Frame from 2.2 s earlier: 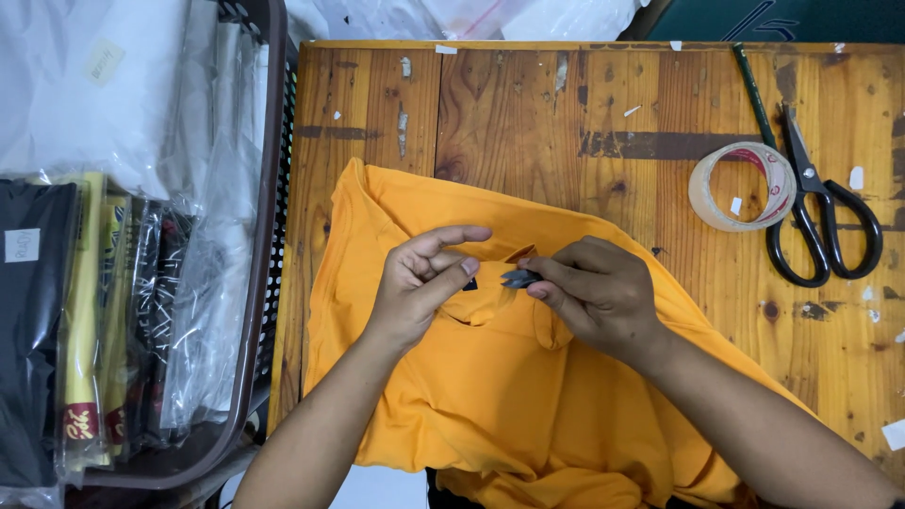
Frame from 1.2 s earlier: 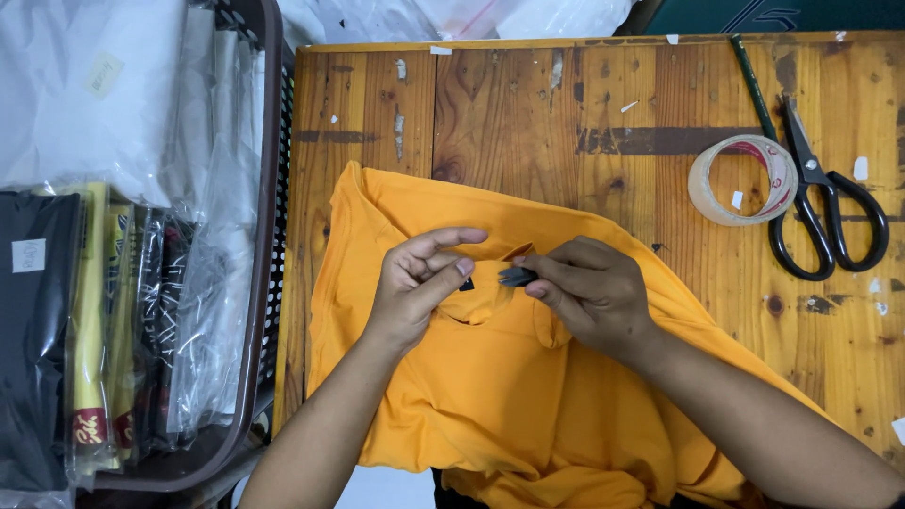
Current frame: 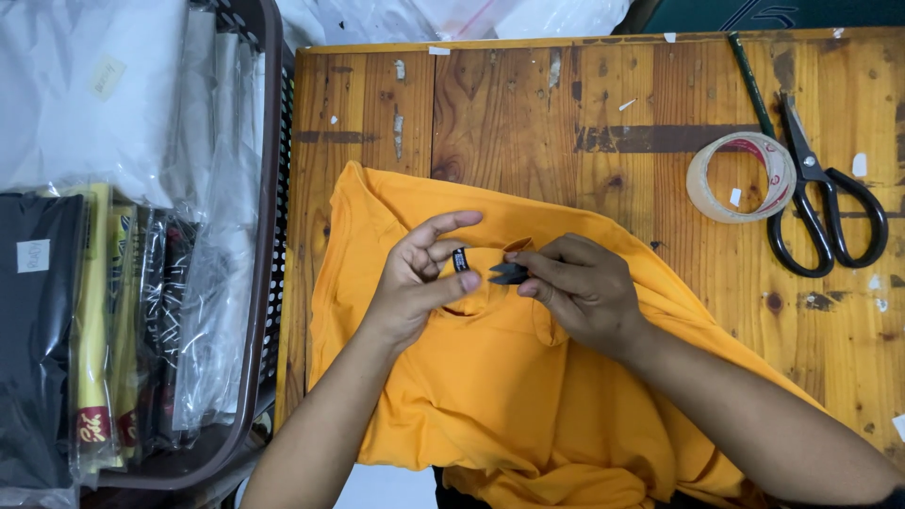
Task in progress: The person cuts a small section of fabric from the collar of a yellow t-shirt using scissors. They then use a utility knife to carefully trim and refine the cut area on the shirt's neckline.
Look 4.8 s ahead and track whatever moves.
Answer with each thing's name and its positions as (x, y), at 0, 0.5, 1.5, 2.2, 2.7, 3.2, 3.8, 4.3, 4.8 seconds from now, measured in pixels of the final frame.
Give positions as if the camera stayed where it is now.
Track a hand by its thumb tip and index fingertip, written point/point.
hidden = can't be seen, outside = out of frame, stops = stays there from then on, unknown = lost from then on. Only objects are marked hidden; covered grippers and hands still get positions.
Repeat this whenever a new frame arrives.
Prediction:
small black thread snips: (516, 273) (568, 270) (523, 281) (518, 278) (519, 281) (515, 275) (538, 260) (517, 275) (516, 277)
left hand: (480, 282)/(474, 217) (476, 274)/(484, 216) (464, 265)/(477, 274) stops
right hand: (519, 281)/(510, 256) (532, 266)/(524, 276) (514, 289)/(509, 259) (513, 281)/(511, 262) (514, 282)/(512, 261) (513, 277)/(511, 258) (522, 266)/(520, 239) (516, 275)/(509, 256) (513, 276)/(508, 256)

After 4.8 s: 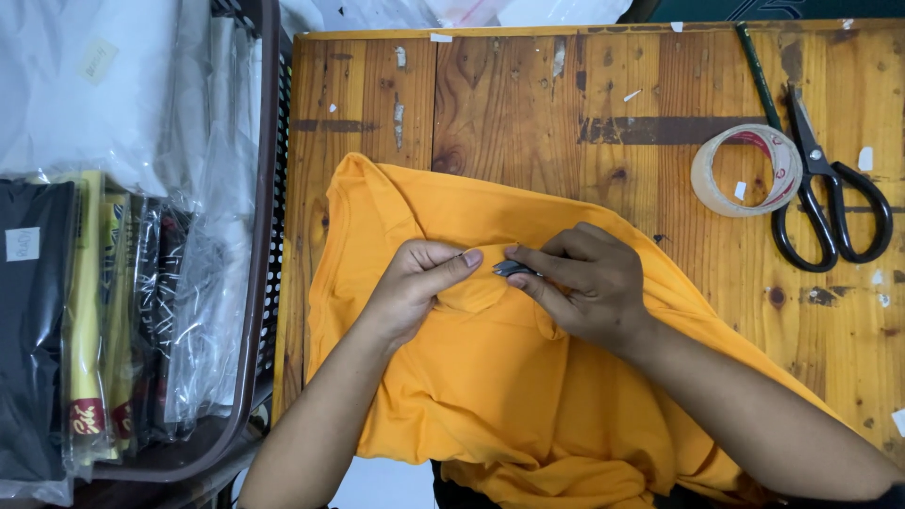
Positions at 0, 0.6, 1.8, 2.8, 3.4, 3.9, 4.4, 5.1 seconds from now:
yellow t-shirt: (509, 339) (509, 339) (509, 342) (506, 364) (512, 367) (511, 346) stops
small black thread snips: (518, 269) (517, 264) (567, 257) (580, 256) (584, 335) (586, 329) (591, 279) (587, 292)
left hand: (465, 263)/(475, 269) (469, 264)/(477, 267) (490, 264)/(493, 253) (482, 266)/(473, 267) (500, 301)/(499, 302) (528, 302)/(508, 291) (529, 299)/(518, 290) (493, 280)/(502, 253)
right hand: (515, 268)/(510, 248) (514, 262)/(512, 248) (529, 282)/(528, 219) (536, 252)/(534, 248) (548, 284)/(528, 296) (546, 283)/(542, 286) (537, 294)/(535, 276) (534, 304)/(535, 275)

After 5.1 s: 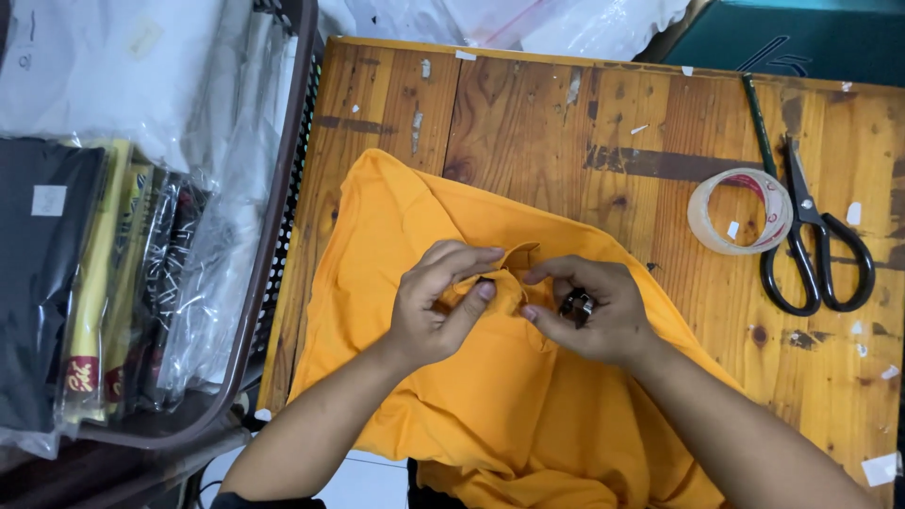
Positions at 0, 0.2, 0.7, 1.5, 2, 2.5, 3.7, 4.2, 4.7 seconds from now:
small black thread snips: (577, 305) (588, 315) (583, 312) (577, 299) (575, 296) (576, 294) (534, 301) stops
left hand: (491, 282)/(502, 258) (498, 286)/(505, 263) (507, 288)/(510, 270) (524, 300)/(522, 270) (520, 296)/(512, 273) (516, 289)/(514, 284) (518, 295)/(519, 294) stops
right hand: (526, 312)/(530, 284) (536, 301)/(541, 282) (534, 285)/(533, 281) (529, 287)/(519, 279) (526, 286)/(516, 282) (524, 287)/(520, 276) (556, 267)/(564, 311) stops

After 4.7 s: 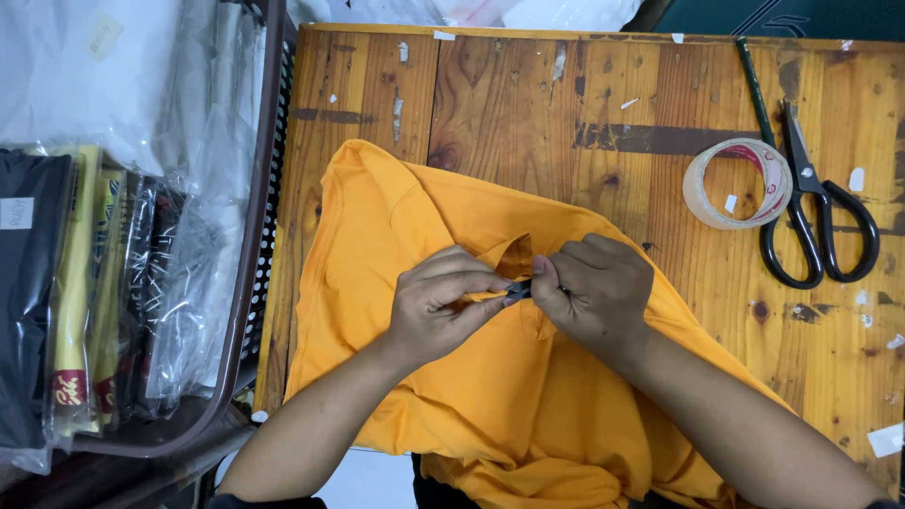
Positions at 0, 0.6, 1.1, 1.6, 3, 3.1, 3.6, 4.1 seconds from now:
small black thread snips: (523, 288) (521, 292) (519, 289) (526, 279) (575, 262) (575, 255) (579, 256) (570, 261)
left hand: (510, 288)/(510, 287) (513, 292)/(510, 295) (508, 290)/(509, 293) (510, 290)/(509, 285) (502, 276)/(519, 256) (509, 281)/(524, 261) (506, 277)/(515, 260) (509, 281)/(512, 264)
right hand: (544, 250)/(562, 295) (542, 255)/(559, 292) (538, 253)/(554, 292) (551, 242)/(561, 291) (533, 258)/(528, 273) (536, 259)/(535, 276) (529, 280)/(531, 267) (521, 293)/(523, 266)

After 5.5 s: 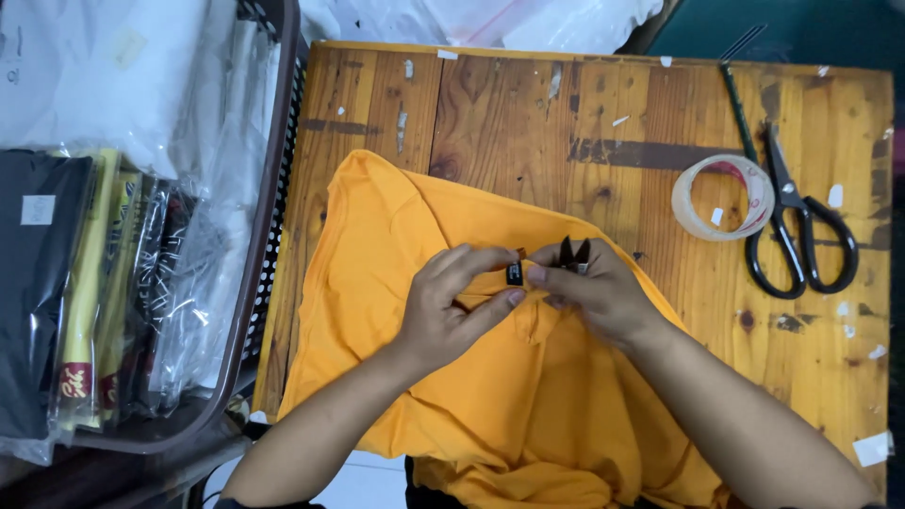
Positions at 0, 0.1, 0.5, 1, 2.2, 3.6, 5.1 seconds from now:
small black thread snips: (573, 257) (590, 251) (645, 245) (614, 255) (617, 307) (618, 265) (568, 275)
left hand: (522, 289)/(519, 255) (537, 293)/(535, 262) (594, 296)/(591, 268) (562, 288)/(562, 262) (547, 271)/(550, 260) (546, 271)/(550, 273) (552, 279)/(549, 284)
right hand: (526, 270)/(528, 270) (544, 267)/(542, 264) (604, 264)/(600, 269) (577, 276)/(569, 275) (563, 267)/(556, 263) (562, 273)/(565, 260) (587, 244)/(600, 291)

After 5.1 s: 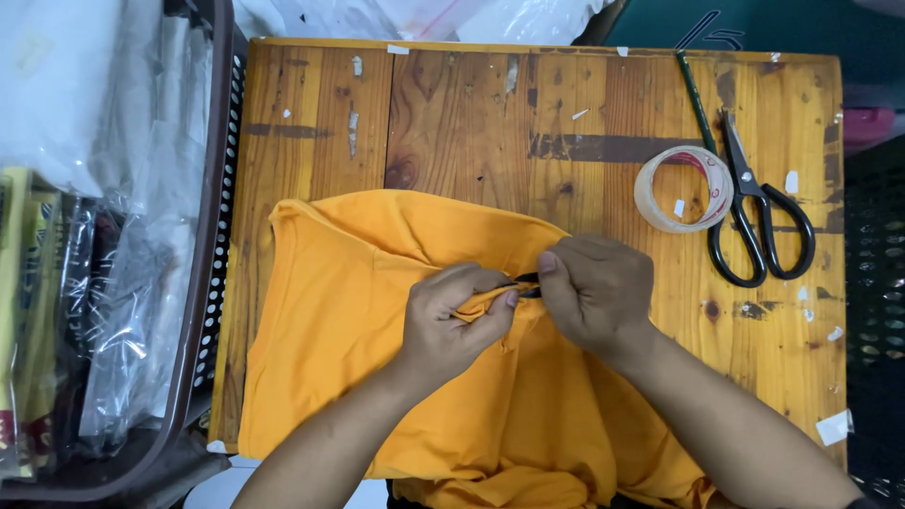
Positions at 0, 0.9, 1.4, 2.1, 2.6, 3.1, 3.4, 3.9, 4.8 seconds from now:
small black thread snips: (530, 284) (526, 292) (526, 294) (525, 297) (556, 268) (579, 280) (577, 278) (583, 278) (570, 281)
left hand: (513, 290)/(510, 296) (523, 295)/(514, 301) (525, 296)/(512, 305) (524, 299)/(509, 307) (523, 299)/(519, 297) (516, 291)/(519, 265) (519, 288)/(517, 271) (515, 283)/(513, 282) (515, 286)/(508, 288)
right hand: (547, 251)/(565, 299) (544, 253)/(568, 303) (546, 254)/(568, 305) (542, 257)/(567, 307) (576, 233)/(569, 291) (529, 283)/(529, 279) (531, 274)/(525, 283) (525, 287)/(524, 278) (523, 281)/(514, 280)

